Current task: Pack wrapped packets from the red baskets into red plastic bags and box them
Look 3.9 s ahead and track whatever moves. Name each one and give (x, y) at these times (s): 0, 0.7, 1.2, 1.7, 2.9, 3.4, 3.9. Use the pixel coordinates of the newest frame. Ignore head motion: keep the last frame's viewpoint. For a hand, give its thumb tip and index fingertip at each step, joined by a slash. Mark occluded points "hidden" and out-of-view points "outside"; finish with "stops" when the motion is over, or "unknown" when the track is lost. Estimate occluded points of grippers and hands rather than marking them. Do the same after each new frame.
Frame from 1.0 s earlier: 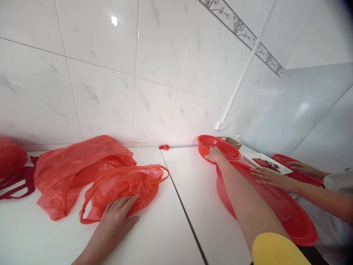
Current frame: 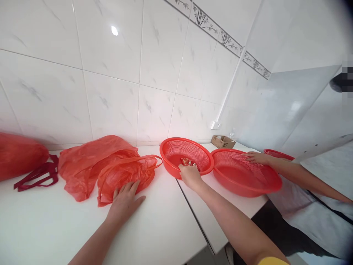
red plastic bag: (127, 177) (135, 180) (138, 190) (142, 191) stops
red mesh basket: (186, 158) (220, 190) stops
handful of wrapped packets: (188, 162) (188, 162) (213, 193) hidden (208, 209) (207, 191) (204, 194)
left hand: (140, 196)/(139, 183) (141, 199)/(144, 193) (148, 213)/(149, 194) (116, 186)/(104, 175) (118, 187)/(111, 182) (117, 187)/(109, 182) (121, 193)/(108, 177)
right hand: (183, 173)/(181, 173) (208, 216)/(208, 215) (229, 218)/(210, 185) unknown

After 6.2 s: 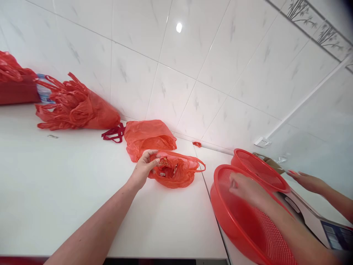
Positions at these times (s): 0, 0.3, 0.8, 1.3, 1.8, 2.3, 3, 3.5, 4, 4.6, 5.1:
red plastic bag: (174, 169) (174, 170) (175, 170) (175, 169) (186, 156) (173, 171) (178, 170) (174, 169) (174, 177) (174, 177) (174, 182)
small red wrapped packets: hidden (196, 171) (179, 165) (179, 165) hidden hidden hidden hidden hidden hidden hidden
left hand: (159, 159)/(158, 152) (159, 163)/(159, 153) (157, 165)/(158, 148) (154, 161)/(154, 145) (169, 124)/(169, 121) (163, 128)/(158, 115) (168, 150)/(166, 150) (160, 152)/(160, 150) (175, 158)/(176, 156) (164, 153)/(162, 159) (176, 164)/(174, 161)

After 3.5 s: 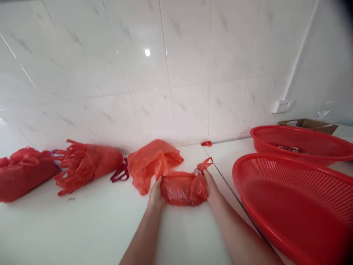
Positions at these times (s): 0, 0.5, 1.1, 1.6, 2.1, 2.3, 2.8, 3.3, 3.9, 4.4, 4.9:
red plastic bag: (184, 188) (186, 200) (184, 201) (186, 207) (188, 206) (186, 205) (186, 205) (188, 207) (178, 189) (183, 191) (171, 198)
left hand: (162, 177)/(163, 174) (175, 180)/(178, 176) (164, 178)/(165, 185) (180, 185)/(179, 182) (176, 182)/(178, 176) (168, 180)/(172, 176) (170, 180)/(173, 176) (176, 182)/(181, 181) (147, 178)/(150, 180) (179, 190)/(169, 173) (164, 194)/(164, 193)
right hand: (198, 166)/(200, 173) (185, 169)/(186, 175) (190, 167)/(185, 178) (174, 181)/(176, 184) (180, 181)/(179, 183) (179, 185)/(174, 176) (179, 188)/(177, 177) (184, 183)/(178, 176) (200, 172)/(205, 169) (188, 172)/(185, 173) (185, 175)/(183, 173)

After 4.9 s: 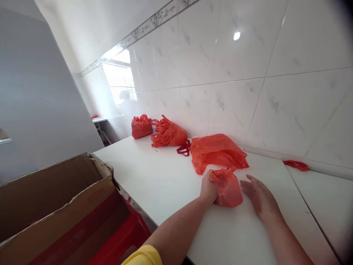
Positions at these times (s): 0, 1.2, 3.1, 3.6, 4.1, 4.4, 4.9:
red plastic bag: hidden hidden hidden hidden (252, 191) (241, 178) (246, 183)
flat pile of red plastic bags: (218, 152) (218, 152) (213, 155) (217, 149) (211, 147) stops
right hand: (250, 178)/(245, 175) (236, 182)/(233, 179) unknown

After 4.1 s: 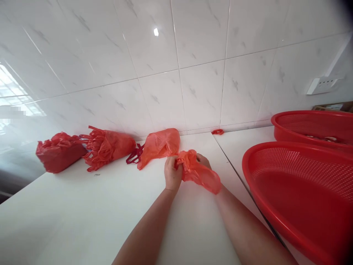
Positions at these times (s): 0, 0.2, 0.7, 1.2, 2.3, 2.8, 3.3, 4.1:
red plastic bag: (196, 169) (186, 163) (191, 165) (189, 161) hidden (191, 181) (200, 183) (195, 176)
left hand: (180, 164)/(181, 160) (170, 163)/(167, 158) (177, 166)/(176, 164) (163, 164)/(162, 161) unknown
right hand: (195, 159)/(197, 163) (207, 155)/(207, 162) (186, 169)/(183, 169) (202, 166)/(203, 170) unknown

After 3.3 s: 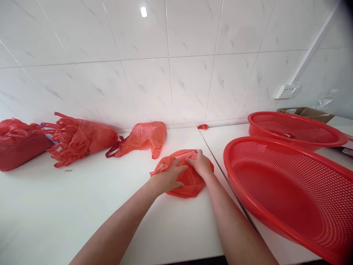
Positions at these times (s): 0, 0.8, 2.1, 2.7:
red plastic bag: (185, 174) (181, 169) (182, 165) (180, 169)
right hand: (187, 158)/(195, 153) (179, 163)/(181, 153) (179, 168)/(178, 161) (188, 154)/(191, 145)

